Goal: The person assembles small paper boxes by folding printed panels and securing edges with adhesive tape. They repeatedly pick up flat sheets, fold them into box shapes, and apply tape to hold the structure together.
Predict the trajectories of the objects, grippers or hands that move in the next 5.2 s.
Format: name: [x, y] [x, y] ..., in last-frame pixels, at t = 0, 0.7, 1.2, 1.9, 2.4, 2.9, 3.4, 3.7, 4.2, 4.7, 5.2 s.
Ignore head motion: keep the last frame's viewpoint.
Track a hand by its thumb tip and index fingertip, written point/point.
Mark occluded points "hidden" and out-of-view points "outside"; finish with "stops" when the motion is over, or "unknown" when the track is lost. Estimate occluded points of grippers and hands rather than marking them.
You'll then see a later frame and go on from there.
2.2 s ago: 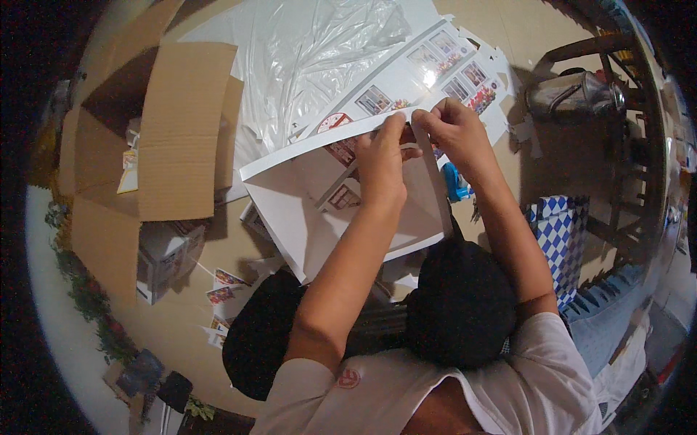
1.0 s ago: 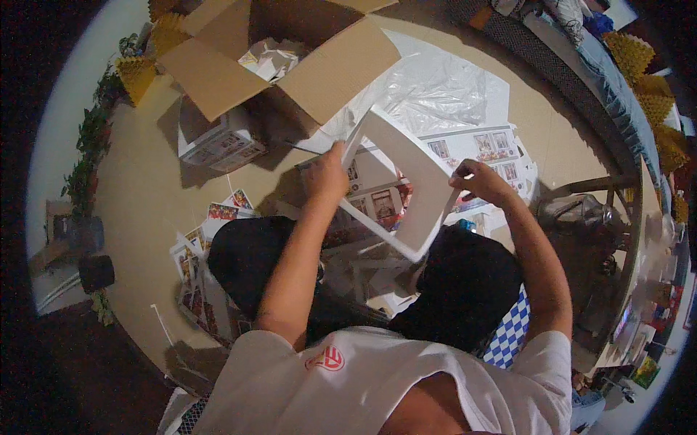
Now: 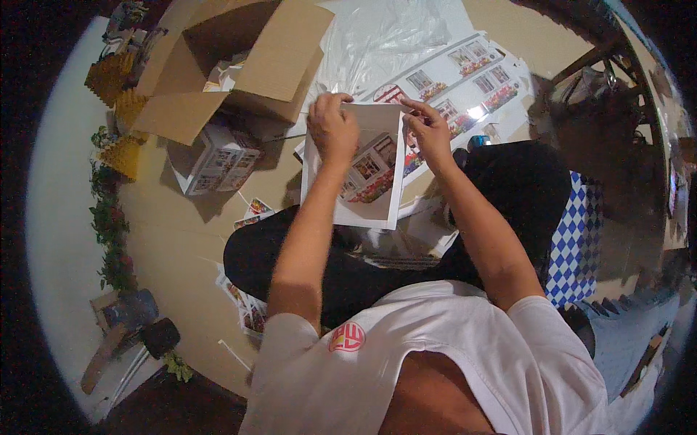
white printed paper box: [355, 165] [345, 165] [345, 165] [366, 160] [376, 150] [371, 154] [376, 147] [378, 147] [366, 151] [366, 158] [369, 161]
left hand: [349, 107]/[346, 95] [394, 114]/[394, 116] [395, 115]/[392, 119] [390, 102]/[389, 106] [382, 102]/[380, 107] [389, 103]/[388, 108] [383, 103]/[382, 107] [383, 103]/[381, 108] [395, 102]/[394, 107] [405, 100]/[410, 107] [408, 100]/[414, 103]
right hand: [406, 117]/[405, 102] [406, 116]/[405, 110] [404, 117]/[403, 112] [545, 122]/[543, 112] [482, 164]/[482, 161] [482, 162]/[482, 165] [483, 172]/[478, 172] [477, 173]/[476, 176] [499, 136]/[499, 136] [425, 84]/[436, 79] [419, 101]/[432, 101]

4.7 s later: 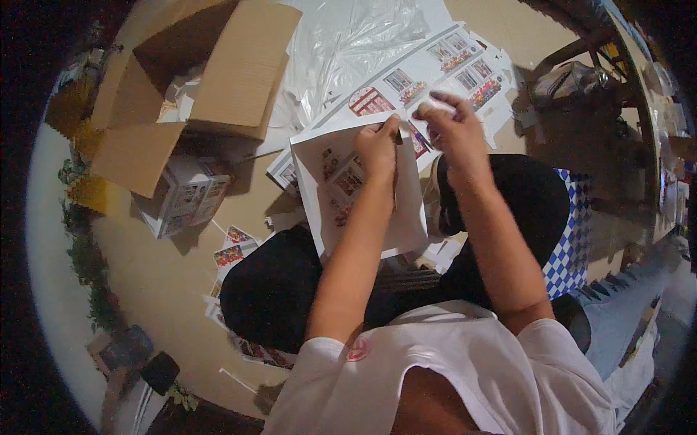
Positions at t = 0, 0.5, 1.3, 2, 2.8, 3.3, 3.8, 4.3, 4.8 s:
white printed paper box: [354, 185] [358, 189] [366, 187] [371, 189] [324, 164] [348, 158] [347, 194] stops
left hand: [394, 115]/[399, 122] [399, 116]/[405, 118] [403, 115]/[407, 117] [401, 118]/[404, 124] [390, 113]/[392, 116] [398, 167]/[394, 170] [416, 178]/[416, 176] [414, 167]/[416, 161] [416, 161]/[415, 160]
right hand: [425, 104]/[434, 94] [412, 117]/[424, 114] [413, 111]/[421, 119] [420, 139]/[428, 132] [419, 160]/[424, 158] [409, 191]/[412, 168] [430, 155]/[425, 153] [421, 161]/[422, 156] [424, 161]/[419, 153]

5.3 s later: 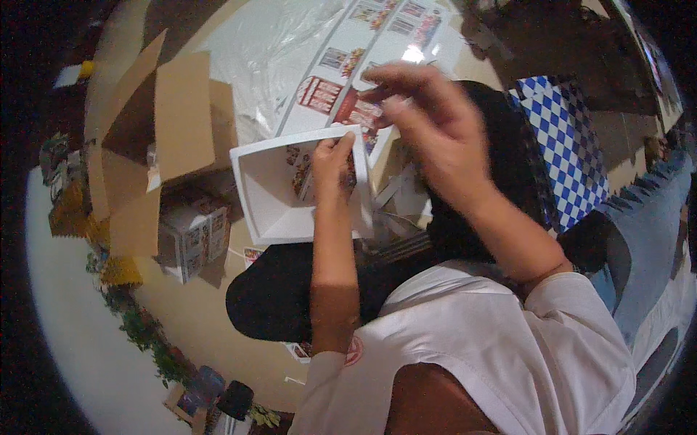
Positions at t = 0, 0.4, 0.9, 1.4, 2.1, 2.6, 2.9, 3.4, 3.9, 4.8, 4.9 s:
white printed paper box: [303, 185] [308, 178] [307, 172] [310, 169] [309, 171] [312, 184] [313, 185] stops
left hand: [350, 133]/[351, 131] [343, 139]/[346, 140] [339, 146]/[339, 141] [340, 145]/[340, 140] [347, 137]/[350, 135] [355, 124]/[358, 123] [359, 121]/[363, 121] [360, 122]/[366, 121] [363, 120]/[367, 120] [354, 125]/[362, 130] [354, 125]/[362, 130]
right hand: [398, 107]/[388, 79] [453, 112]/[451, 104] [439, 108]/[442, 106] [443, 113]/[443, 116] [444, 115]/[443, 120] [407, 34]/[409, 13] [363, 117]/[376, 106] [369, 115]/[383, 107] [368, 115]/[372, 117] [367, 122]/[381, 116] [367, 134]/[383, 121]

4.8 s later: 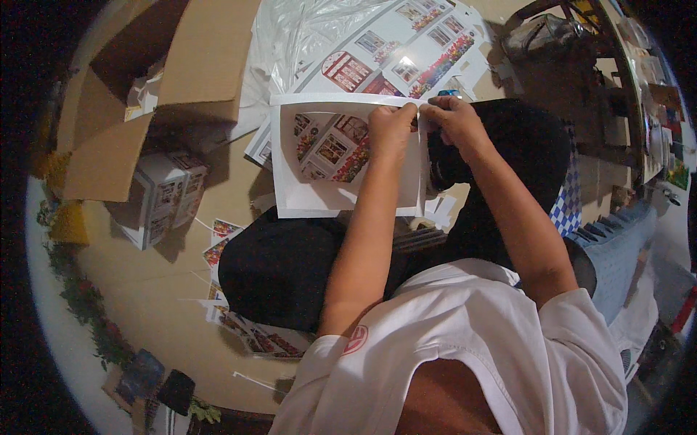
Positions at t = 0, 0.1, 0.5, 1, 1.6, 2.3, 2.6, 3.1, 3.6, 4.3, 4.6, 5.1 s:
white printed paper box: [348, 156] [347, 156] [342, 159] [385, 143] [364, 139] [360, 97] [357, 119] [357, 116] [356, 137] [359, 130] stops
left hand: [412, 107]/[416, 114] [411, 107]/[415, 114] [422, 105]/[419, 102] [300, 178]/[303, 124] [253, 215]/[271, 147] [313, 180]/[296, 154] [340, 184]/[338, 179] [329, 168]/[322, 162] [339, 193]/[330, 191] [347, 195]/[343, 190] [346, 195]/[341, 187] [338, 198]/[335, 187]
right hand: [422, 109]/[428, 108] [418, 120]/[427, 113] [431, 115]/[423, 115] [489, 50]/[475, 54] [444, 49]/[431, 50] [381, 173]/[376, 165] [375, 176]/[369, 169] [367, 149]/[365, 141] [376, 183]/[372, 174] [372, 191]/[367, 177] [376, 189]/[376, 181] [455, 130]/[453, 137]

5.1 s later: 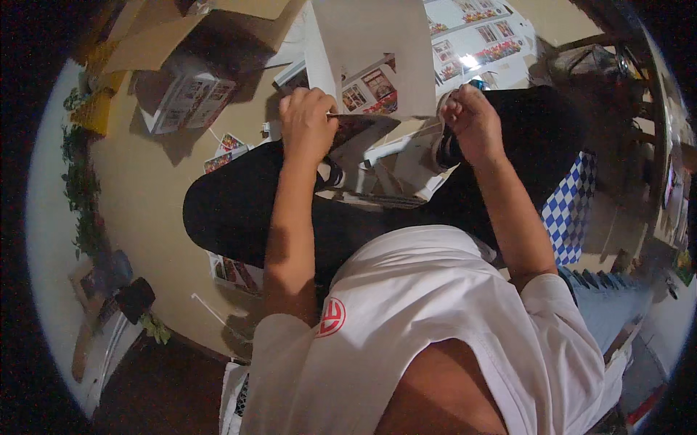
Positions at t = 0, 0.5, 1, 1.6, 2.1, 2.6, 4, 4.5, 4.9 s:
white printed paper box: [372, 67] [359, 73] [339, 51] [370, 97] [378, 64] [392, 68] [392, 97] stops
left hand: [334, 121]/[334, 108] [397, 130]/[400, 122] [351, 98]/[351, 93] [339, 56]/[344, 49] [346, 71]/[335, 57] [351, 117]/[351, 102] [341, 128]/[342, 110] [344, 133]/[355, 112] [340, 137]/[350, 112]
right hand: [461, 87]/[458, 94] [453, 95]/[446, 104] [415, 88]/[402, 63] [377, 49]/[382, 47] [385, 46]/[388, 40] [376, 106]/[377, 101] [375, 117]/[380, 112] [379, 123]/[383, 118] [425, 123]/[426, 119]

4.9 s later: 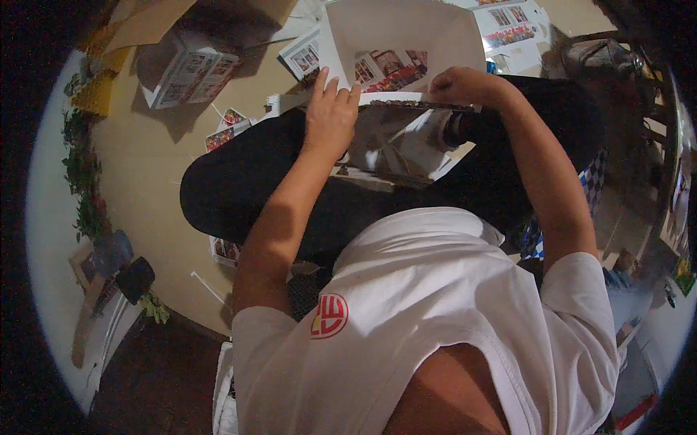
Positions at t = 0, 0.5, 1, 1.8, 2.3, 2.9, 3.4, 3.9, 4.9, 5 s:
white printed paper box: [403, 72] [404, 64] [387, 72] [382, 80] [384, 72] [391, 63] [386, 52] [370, 49] [400, 67] [410, 71]
left hand: [345, 108]/[357, 83] [352, 103]/[357, 83] [315, 83]/[317, 73] [400, 147]/[393, 141] [413, 137]/[406, 134] [415, 130]/[412, 117] [386, 115]/[390, 90] [325, 101]/[342, 87] [356, 123]/[360, 111] [360, 130]/[362, 121]
right hand: [435, 99]/[436, 95] [430, 107]/[427, 95] [429, 127]/[417, 107] [434, 130]/[434, 121] [455, 108]/[450, 106] [461, 98]/[456, 96] [457, 102]/[444, 82] [439, 122]/[430, 109] [402, 116]/[406, 107] [400, 123]/[402, 113]

